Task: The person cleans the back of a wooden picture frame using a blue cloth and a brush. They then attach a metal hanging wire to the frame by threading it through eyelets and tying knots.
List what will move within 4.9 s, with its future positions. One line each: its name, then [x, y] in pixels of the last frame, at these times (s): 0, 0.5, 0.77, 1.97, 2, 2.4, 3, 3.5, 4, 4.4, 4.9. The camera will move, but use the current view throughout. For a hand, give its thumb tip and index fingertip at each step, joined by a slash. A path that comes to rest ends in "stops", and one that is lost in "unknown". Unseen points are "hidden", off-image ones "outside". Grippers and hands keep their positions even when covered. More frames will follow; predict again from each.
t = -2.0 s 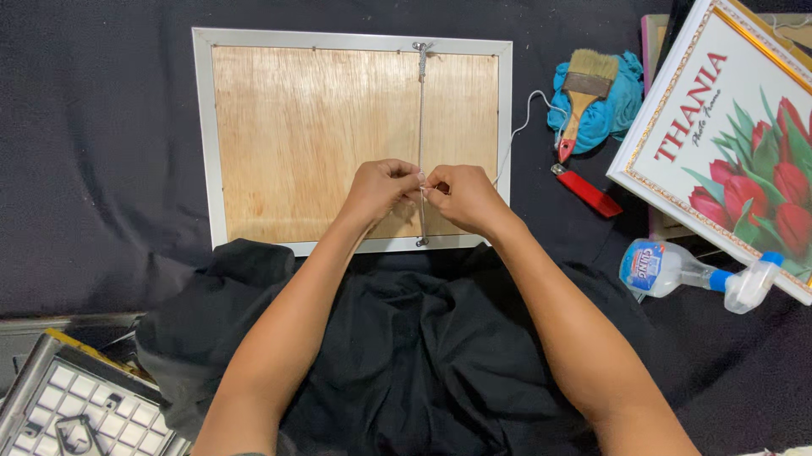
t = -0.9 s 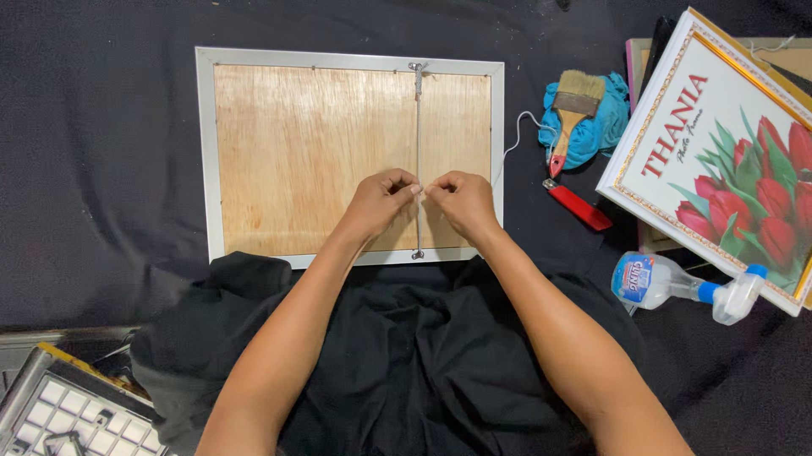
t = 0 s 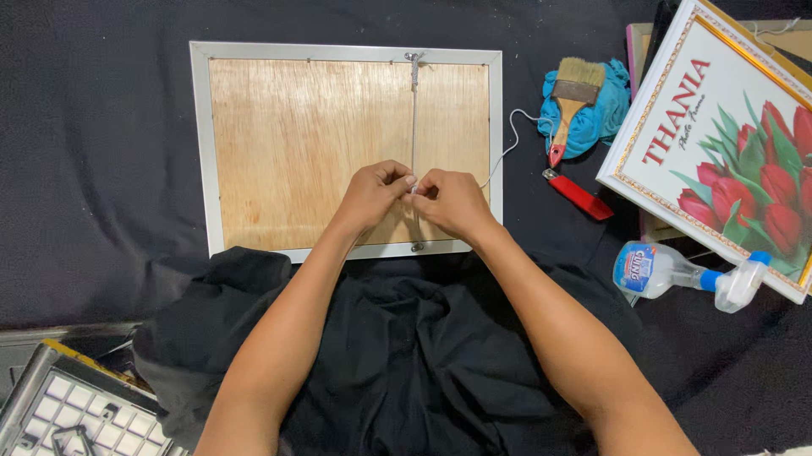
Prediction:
right hand: [409, 199]/[422, 193] [412, 195]/[423, 192] [421, 187]/[425, 193] [428, 185]/[433, 171] [420, 189]/[427, 177] [419, 186]/[427, 189] [418, 182]/[425, 181] [417, 179]/[422, 180] [419, 189]/[427, 203] [431, 196]/[438, 191] [408, 203]/[417, 201]

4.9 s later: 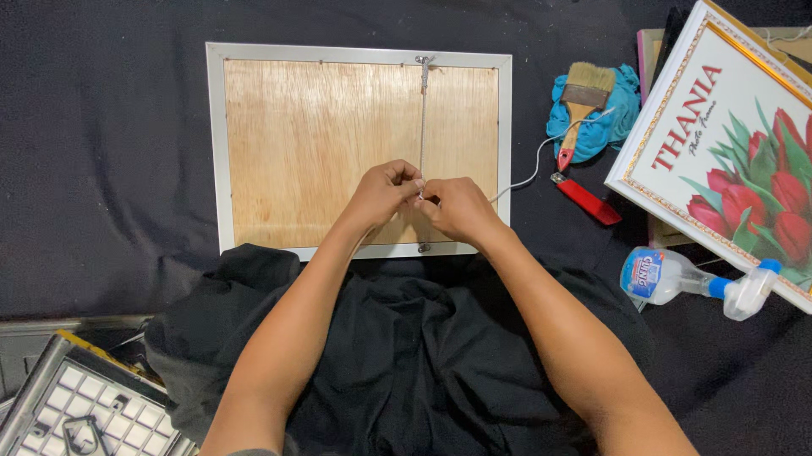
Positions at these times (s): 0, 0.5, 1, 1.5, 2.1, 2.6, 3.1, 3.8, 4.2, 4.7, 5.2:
right hand: [417, 204]/[426, 202] [436, 195]/[436, 206] [583, 111]/[603, 88] [430, 202]/[437, 190] [426, 208]/[433, 187] [427, 194]/[434, 194] [429, 190]/[433, 189] [425, 195]/[440, 198] [442, 196]/[447, 190] [416, 210]/[431, 208] [413, 209]/[429, 205]

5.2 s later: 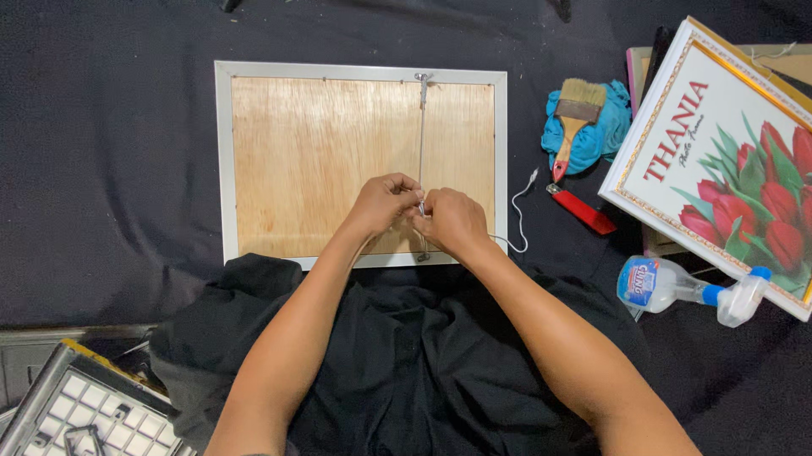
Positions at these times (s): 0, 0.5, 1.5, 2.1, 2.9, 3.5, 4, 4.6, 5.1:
right hand: [413, 220]/[429, 216] [425, 209]/[433, 209] [427, 216]/[435, 198] [435, 195]/[446, 198] [436, 209]/[445, 204] [417, 214]/[430, 215] [428, 219]/[441, 220] [563, 123]/[567, 119] [428, 208]/[433, 200]

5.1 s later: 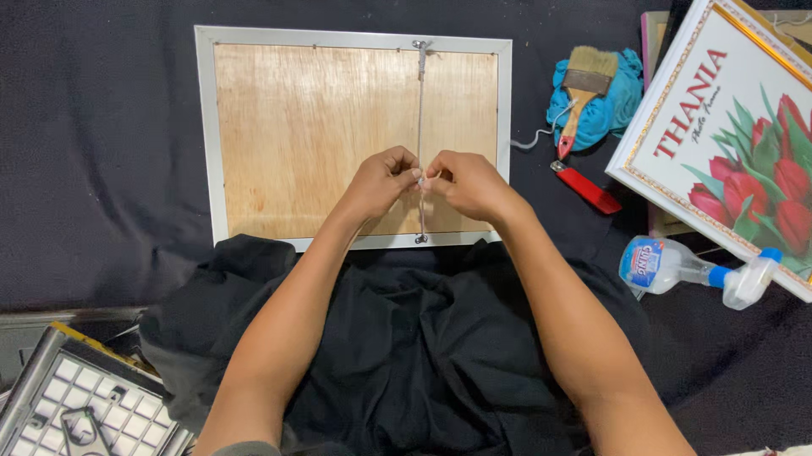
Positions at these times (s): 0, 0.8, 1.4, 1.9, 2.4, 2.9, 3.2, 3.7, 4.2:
right hand: [426, 185]/[432, 177] [428, 174]/[443, 179] [413, 200]/[434, 200] [465, 177]/[473, 173] [471, 173]/[476, 149] [525, 141]/[544, 156] [543, 105]/[558, 95] [430, 181]/[433, 180] [419, 199]/[425, 200]

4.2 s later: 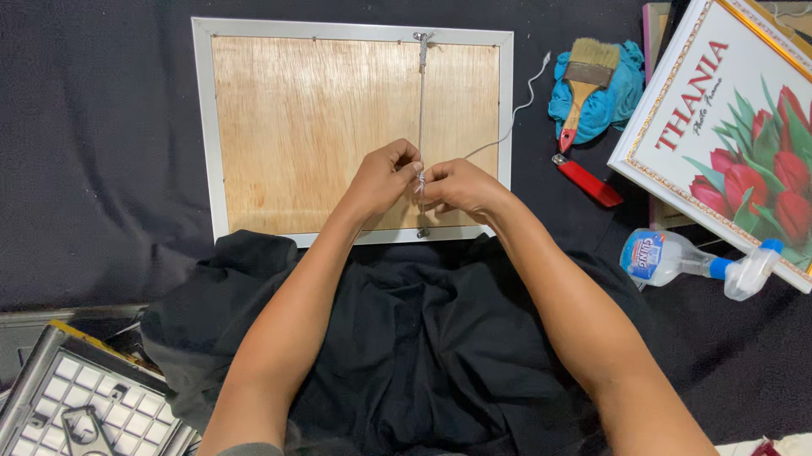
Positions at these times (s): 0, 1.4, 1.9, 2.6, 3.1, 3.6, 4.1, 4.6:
right hand: [419, 193]/[426, 194] [414, 191]/[427, 198] [423, 185]/[432, 188] [550, 101]/[558, 117] [473, 163]/[480, 150] [428, 183]/[433, 186] [434, 177]/[435, 181] [436, 189]/[436, 191]

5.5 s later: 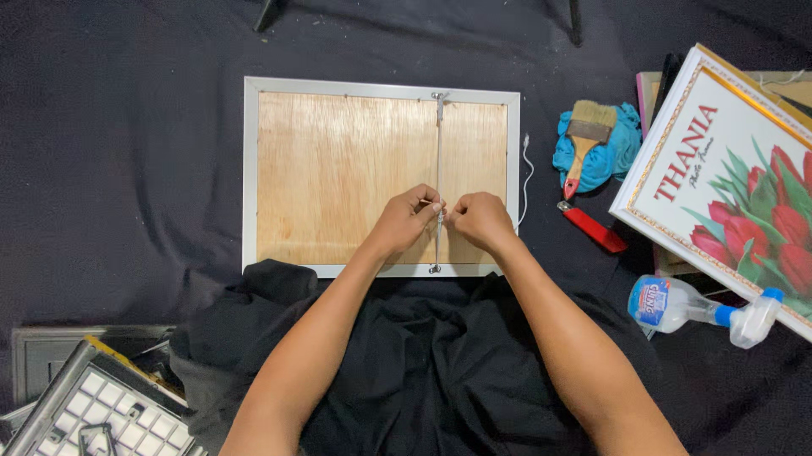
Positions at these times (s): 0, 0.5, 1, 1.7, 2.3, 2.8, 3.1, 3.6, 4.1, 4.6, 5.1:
right hand: [446, 215]/[457, 219] [448, 212]/[462, 206] [429, 227]/[445, 234] [500, 212]/[513, 206] [458, 233]/[465, 221] [448, 224]/[449, 230] [435, 223]/[435, 230] [437, 238]/[430, 237] [435, 238]/[432, 238] [429, 234]/[433, 232] [436, 234]/[437, 222]

